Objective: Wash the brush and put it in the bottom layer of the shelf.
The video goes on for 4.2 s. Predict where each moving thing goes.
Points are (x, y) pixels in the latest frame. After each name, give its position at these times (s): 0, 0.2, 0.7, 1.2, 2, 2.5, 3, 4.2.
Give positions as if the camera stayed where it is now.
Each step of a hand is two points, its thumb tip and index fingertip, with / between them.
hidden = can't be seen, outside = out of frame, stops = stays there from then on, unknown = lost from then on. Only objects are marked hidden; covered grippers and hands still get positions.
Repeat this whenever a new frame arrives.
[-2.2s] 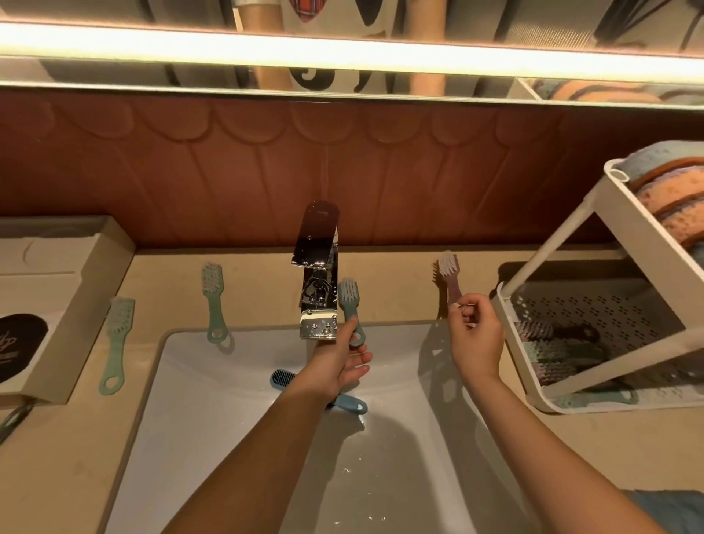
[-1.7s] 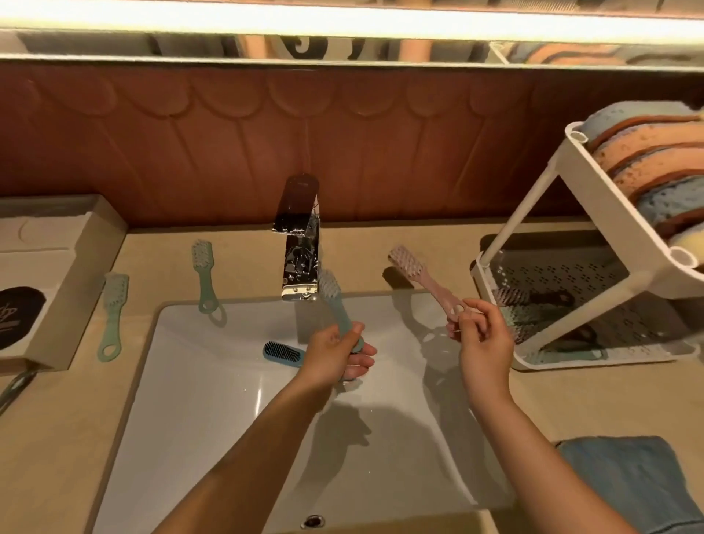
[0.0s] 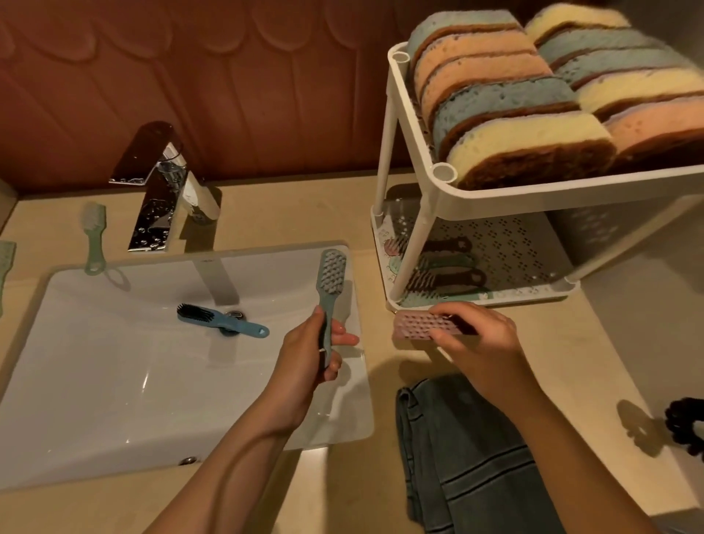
pink brush with white bristles: (442, 326) (468, 306) hidden hidden hidden hidden hidden hidden
gray-blue brush with white bristles: (328, 301) (325, 295) (320, 285) (324, 277) (379, 301) (402, 317) (483, 299) (466, 294)
left hand: (320, 306)/(344, 330) (317, 300)/(340, 319) (316, 296)/(339, 307) (321, 292)/(343, 301) (369, 323)/(392, 337) (387, 347)/(407, 361) (421, 279)/(403, 246) (419, 270)/(413, 253)
right hand: (433, 328)/(425, 312) (458, 306)/(456, 293) (421, 225)/(424, 221) (401, 232)/(415, 227) (405, 308)/(407, 287) (399, 327)/(402, 297) (482, 293)/(483, 267) (468, 285)/(462, 279)

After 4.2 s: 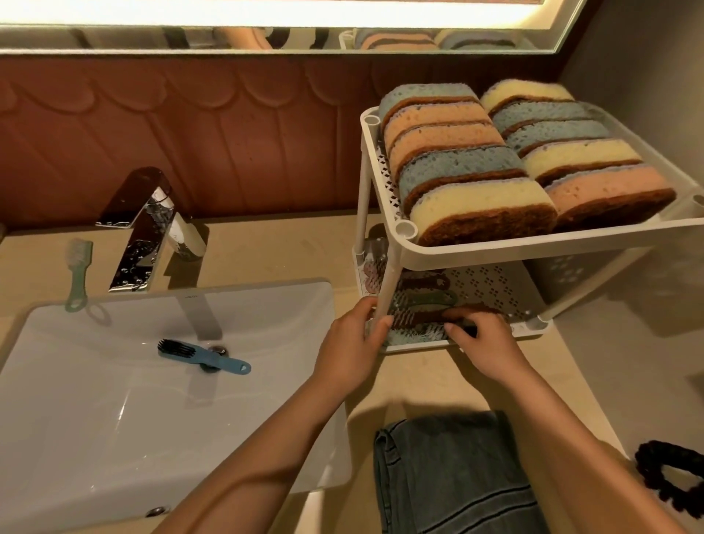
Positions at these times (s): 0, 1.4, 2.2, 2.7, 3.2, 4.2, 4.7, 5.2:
green brush with white bristles: (78, 274) (78, 274) (57, 279) (48, 326) (126, 372) (313, 407) (446, 346) (452, 306)
mint green brush with white bristles: outside outside outside outside (70, 402) (242, 370) (300, 343) (296, 350)
left hand: (393, 312)/(388, 294) outside outside outside (79, 428)/(84, 430) (282, 402)/(265, 411) (295, 367)/(315, 374) (291, 374)/(312, 382)
right hand: (443, 325)/(438, 318) (64, 353)/(74, 338) (59, 305)/(41, 320) (67, 356)/(70, 378) (179, 380)/(169, 413) (293, 423)/(300, 389) (432, 346)/(429, 330) (444, 307)/(439, 298)

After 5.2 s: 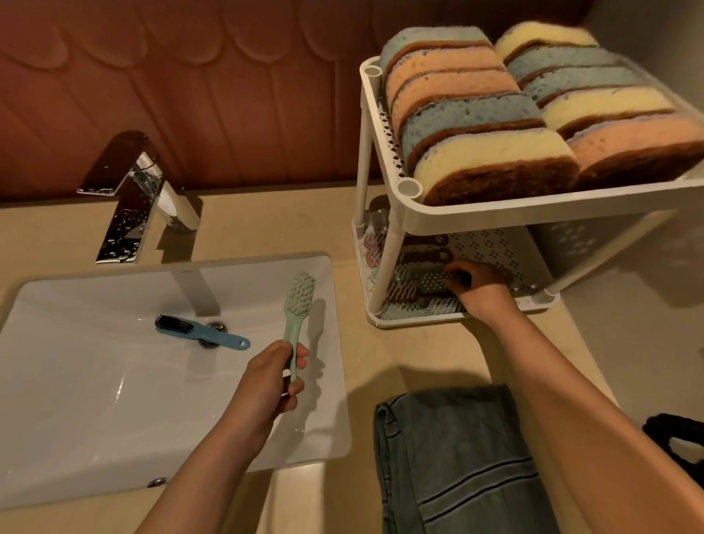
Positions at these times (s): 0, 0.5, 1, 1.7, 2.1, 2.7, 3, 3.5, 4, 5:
mint green brush with white bristles: (294, 323) (298, 326) (354, 352) (448, 322) (479, 290) (450, 269) (448, 269) hidden hidden hidden
left hand: (289, 347)/(311, 356) (288, 349)/(311, 362) (336, 364)/(352, 391) (376, 305)/(377, 290) (399, 271)/(399, 265) (397, 271)/(394, 269) (398, 271)/(395, 269) (399, 279)/(390, 251) (277, 376)/(285, 365) outside
right hand: (447, 281)/(443, 272) (451, 279)/(445, 266) (366, 347)/(361, 335) (459, 316)/(474, 296) (474, 278)/(484, 263) (450, 259)/(445, 258) (447, 261)/(439, 258) (425, 290)/(417, 283) (308, 358)/(294, 359) outside

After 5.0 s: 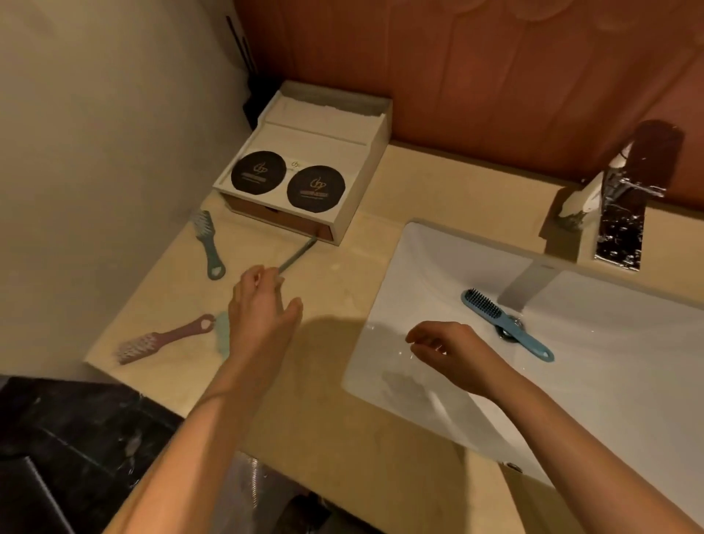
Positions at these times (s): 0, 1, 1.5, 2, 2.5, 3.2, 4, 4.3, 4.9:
gray-blue brush with white bristles: (282, 270) (350, 309) (378, 315) (384, 332) (501, 320) outside outside outside outside
mint green brush with white bristles: (223, 337) (223, 337) (228, 361) (245, 350) (394, 301) (698, 427) outside outside outside
left hand: (296, 297)/(279, 270) (336, 312)/(332, 291) (253, 325)/(208, 318) (253, 323)/(232, 322) (400, 284)/(398, 267) (700, 382)/(680, 364) outside outside outside
right hand: (411, 344)/(402, 340) (331, 312)/(319, 294) (369, 320)/(363, 304) (376, 335)/(366, 321) (489, 327)/(495, 305) outside outside outside outside

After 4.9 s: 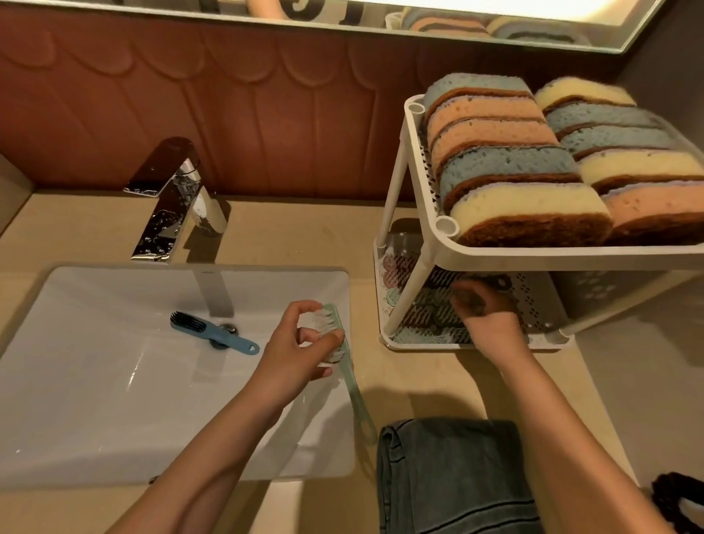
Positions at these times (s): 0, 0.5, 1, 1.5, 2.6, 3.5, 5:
mint green brush with white bristles: (344, 361) (391, 366) (477, 350) hidden hidden hidden hidden
left hand: (343, 331)/(331, 308) (374, 343)/(358, 348) (422, 318)/(403, 279) (417, 305)/(403, 311) (418, 305)/(401, 310) (193, 397)/(199, 404) outside
right hand: (450, 299)/(448, 287) (386, 373)/(383, 344) (448, 336)/(451, 321) (477, 262)/(485, 252) (465, 283)/(463, 278) (272, 384)/(264, 382) outside

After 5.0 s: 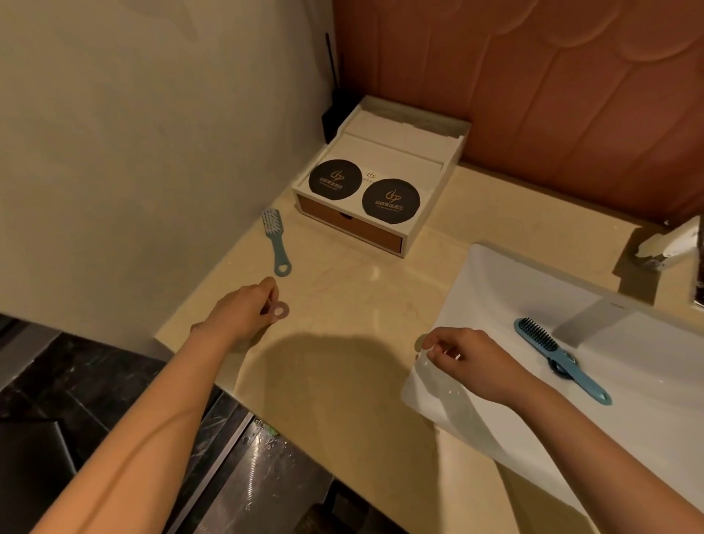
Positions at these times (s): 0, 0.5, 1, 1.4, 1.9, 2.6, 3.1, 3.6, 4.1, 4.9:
pink brush with white bristles: (240, 319) (335, 258) (419, 303) (421, 302) (443, 301) (517, 315) (649, 382) outside outside outside
gray-blue brush with white bristles: (277, 242) (277, 242) (277, 242) (278, 234) (284, 237) (339, 239) (607, 317) outside hidden outside
left hand: (278, 312)/(270, 303) (314, 236)/(314, 237) (384, 316)/(379, 312) (291, 249)/(278, 259) (289, 255)/(270, 254) (336, 259)/(336, 265) (506, 330)/(513, 330) (673, 399)/(695, 407) outside outside
right hand: (430, 348)/(417, 352) (411, 331)/(400, 335) (439, 274)/(435, 276) (440, 270)/(436, 268) (463, 271)/(458, 270) (546, 285)/(536, 285) outside/(691, 359) outside outside outside

